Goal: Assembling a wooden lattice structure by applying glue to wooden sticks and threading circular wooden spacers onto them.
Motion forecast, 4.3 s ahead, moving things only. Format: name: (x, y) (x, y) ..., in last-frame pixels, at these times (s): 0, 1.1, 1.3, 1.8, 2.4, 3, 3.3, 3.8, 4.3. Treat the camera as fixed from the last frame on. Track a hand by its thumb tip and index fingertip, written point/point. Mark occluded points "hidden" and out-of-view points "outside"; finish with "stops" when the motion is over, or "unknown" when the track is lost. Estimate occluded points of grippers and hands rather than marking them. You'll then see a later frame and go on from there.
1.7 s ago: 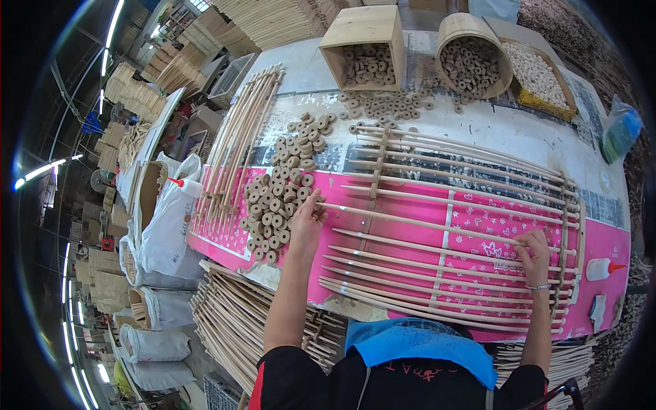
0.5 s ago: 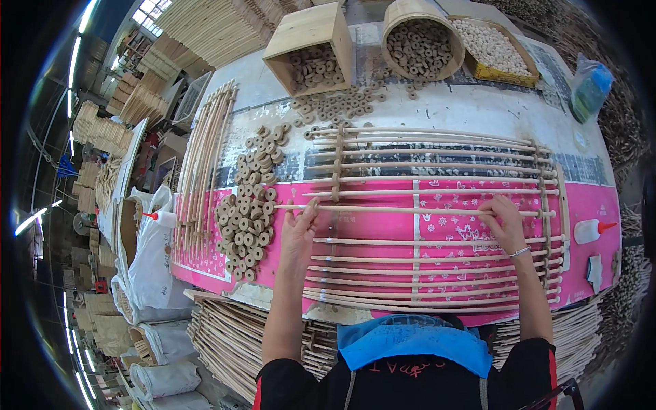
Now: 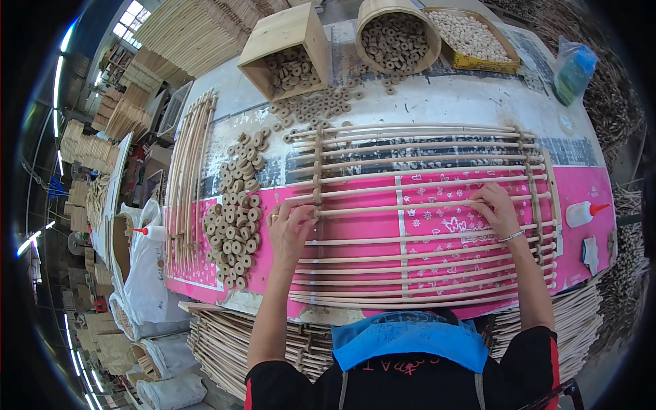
wooden stick: (425, 237) (425, 237) (425, 237) (427, 235) (423, 222) (415, 213) stops
round wooden spacer: hidden hidden hidden hidden (256, 211) (269, 218) (289, 221) (300, 221) (315, 220)
left hand: (315, 224)/(312, 205) (315, 219)/(314, 204) (317, 217)/(315, 203) (272, 216)/(269, 205) (262, 216)/(254, 206) (266, 218)/(271, 209) (284, 220)/(277, 206) (296, 223)/(278, 209) (295, 231)/(261, 214)
right hand: (475, 205)/(478, 200) (471, 196)/(473, 193) (472, 196)/(474, 193) (474, 235)/(478, 225) (475, 230)/(477, 224) (471, 223)/(473, 218) (469, 223)/(471, 218) stops

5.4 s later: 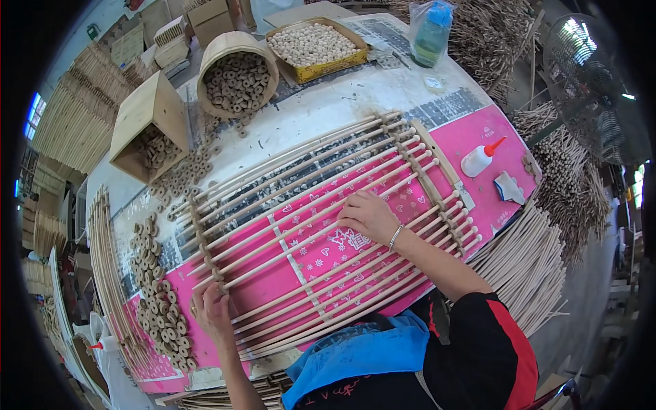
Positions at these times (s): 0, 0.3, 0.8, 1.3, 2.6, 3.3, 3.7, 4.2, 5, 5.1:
wooden stick: (348, 261) (348, 261) (334, 259) (320, 244) (318, 256) (320, 252) stops
wooden stick: (354, 275) (354, 275) (354, 275) (354, 275) (354, 275) (354, 275) (354, 275) (343, 273) (332, 266) (333, 266)
round wooden spacer: hidden hidden (176, 314) (175, 308) (219, 305) (231, 299) stops
round wooden spacer: hidden hidden hidden hidden hidden hidden hidden (181, 325) (210, 325) (210, 325)
left hand: (226, 301)/(215, 287) (203, 299)/(192, 290) (185, 317)/(171, 307) (180, 311)/(173, 304) (218, 309)/(195, 300) (239, 307)/(226, 294) (217, 312)/(201, 303) (192, 327)/(181, 318) (205, 329)/(207, 319) (204, 329)/(206, 319)
right hand: (341, 225)/(343, 217) (364, 246)/(365, 234) (367, 249)/(366, 242) (356, 238)/(356, 234) (350, 245)/(351, 237) (352, 240)/(354, 233) (358, 249)/(358, 239) (360, 272)/(358, 265) (362, 263)/(359, 258) (362, 263)/(359, 258)

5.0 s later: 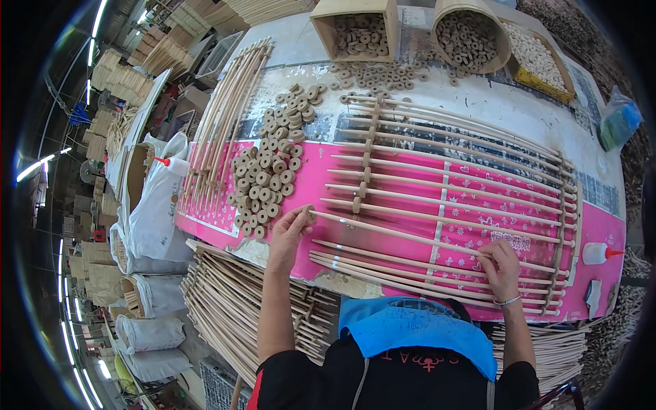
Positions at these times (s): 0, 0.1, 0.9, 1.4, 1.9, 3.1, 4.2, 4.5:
wooden stick: (453, 204) (453, 204) (453, 204) (453, 204) (453, 204) (453, 204) (450, 186) (237, 123)
wooden stick: (449, 220) (449, 220) (449, 220) (449, 220) (449, 220) (449, 220) (449, 200) (242, 135)
wooden stick: (439, 243) (439, 243) (438, 242) (445, 240) (453, 237) (450, 238) (455, 238) (448, 233)
round wooden spacer: (363, 190) (363, 190) (363, 190) (363, 190) (363, 190) (363, 190) (326, 183) (179, 223)
round wooden spacer: (357, 205) (357, 205) (357, 205) (357, 205) (357, 205) (357, 205) (320, 202) (189, 236)
round wooden spacer: (309, 213) (309, 213) (336, 219) (340, 224) (355, 217) stops
left hand: (301, 214)/(308, 207) (301, 213)/(308, 206) (331, 221)/(337, 213) (307, 224)/(302, 219) (350, 230)/(349, 210) (365, 226)/(366, 206) (417, 208)/(420, 198) (227, 156)/(224, 151)
right hand: (482, 258)/(484, 252) (482, 258)/(485, 252) (475, 252)/(482, 248) (468, 246)/(472, 242) (476, 245)/(480, 241) (485, 243)/(490, 235) (517, 259)/(517, 254) (494, 240)/(494, 235)

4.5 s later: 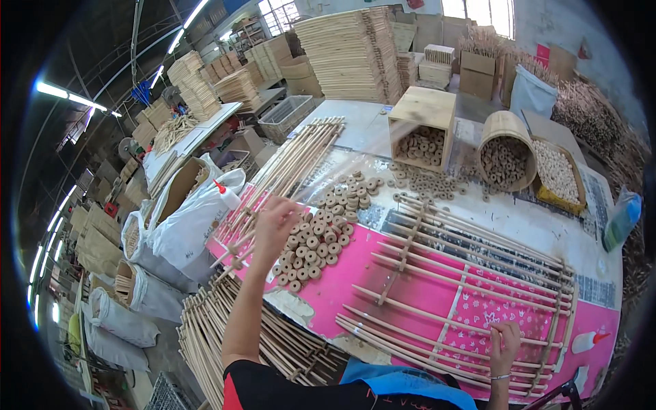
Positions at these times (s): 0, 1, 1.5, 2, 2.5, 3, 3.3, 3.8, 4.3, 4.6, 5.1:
wooden stick: (471, 291) (471, 291) (471, 291) (470, 291) (472, 294) (377, 196) (269, 158) (267, 177) hidden hidden hidden
wooden stick: (313, 190) (282, 165) hidden hidden hidden hidden hidden hidden hidden hidden hidden
wooden stick: (313, 201) (286, 167) hidden hidden hidden hidden hidden hidden hidden hidden hidden
wooden stick: (456, 324) (456, 339) (454, 335) (454, 329) (454, 329) (455, 321) (454, 325) (465, 313) (474, 284) stops
wooden stick: (475, 280) (475, 280) (475, 280) (475, 280) (473, 281) (368, 186) (265, 155) (263, 175) hidden hidden hidden
round wooden spacer: (405, 263) (405, 263) (405, 263) (353, 252) (302, 239) (257, 226) hidden hidden hidden hidden hidden
round wooden spacer: (381, 299) (389, 307) (387, 300) (388, 300) (390, 300) (391, 300) (393, 303) (402, 286) (406, 254) stops
left hand: (300, 214)/(298, 209) (273, 181)/(269, 180) (287, 182)/(286, 169) (416, 290)/(430, 277) (442, 285)/(445, 280) (337, 212)/(338, 209) (258, 182)/(255, 179) (259, 191)/(257, 188) (262, 193)/(258, 184) (282, 194)/(284, 180) (340, 284)/(345, 274)
right hand: (494, 331)/(495, 328) (478, 330)/(480, 328) (472, 324)/(473, 322) (474, 328)/(475, 324) (481, 336)/(481, 333) (460, 327)/(459, 325) (451, 322)/(450, 319) (460, 316)/(461, 313) (460, 322)/(461, 320) (468, 318)/(469, 313) (462, 356)/(466, 348)

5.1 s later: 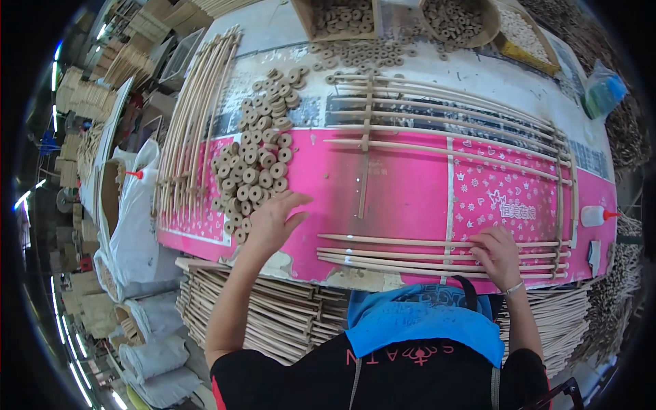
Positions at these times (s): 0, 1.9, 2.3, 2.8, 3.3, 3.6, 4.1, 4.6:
wooden stick: (446, 244) (461, 191) (462, 182) (458, 176) stops
wooden stick: (445, 257) (445, 257) (445, 257) (445, 257) (445, 257) (445, 261) (443, 245) (444, 217)
round wooden spacer: hidden (344, 178) (353, 168) (367, 167) (365, 164) stops
round wooden spacer: hidden hidden hidden hidden hidden (273, 154) (293, 178) (309, 196)
left hand: (301, 214)/(301, 198) (336, 179)/(340, 175) (333, 172)/(336, 170) (352, 180)/(351, 152) (340, 173)/(335, 150) (282, 166)/(276, 156) (297, 184)/(295, 173) (301, 201)/(307, 191)
right hand: (475, 249)/(476, 239) (477, 197)/(482, 194) (468, 185)/(471, 179) (473, 183)/(475, 177) (480, 181)/(485, 173) (485, 259)/(489, 245) (493, 253)/(497, 248) unknown

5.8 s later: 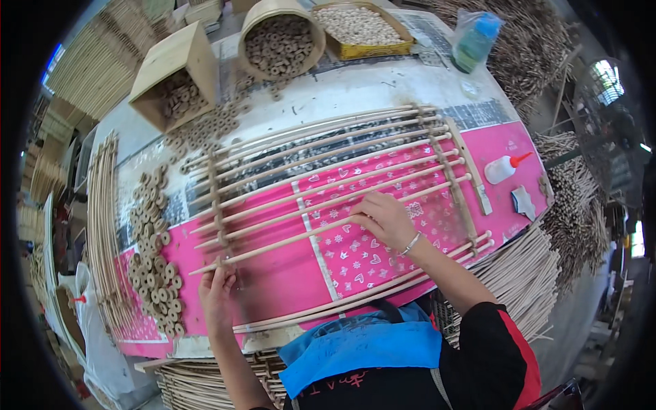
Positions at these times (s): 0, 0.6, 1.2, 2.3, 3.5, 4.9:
wooden stick: (364, 296) (364, 296) (364, 296) (339, 272) (339, 231) (322, 233)
round wooden spacer: (220, 263) (231, 254) stops
round wooden spacer: hidden hidden hidden (217, 293) (228, 268) (241, 262)
left hand: (219, 269)/(220, 260) (239, 267)/(225, 247) (218, 266)/(203, 252) (204, 307)/(204, 295) (223, 283)/(224, 277) (186, 287)/(174, 272)
right hand: (355, 221)/(358, 215) (361, 213)/(363, 205) (374, 234)/(373, 223) (383, 268)/(384, 265) (358, 228)/(362, 222) (387, 295)/(385, 282)

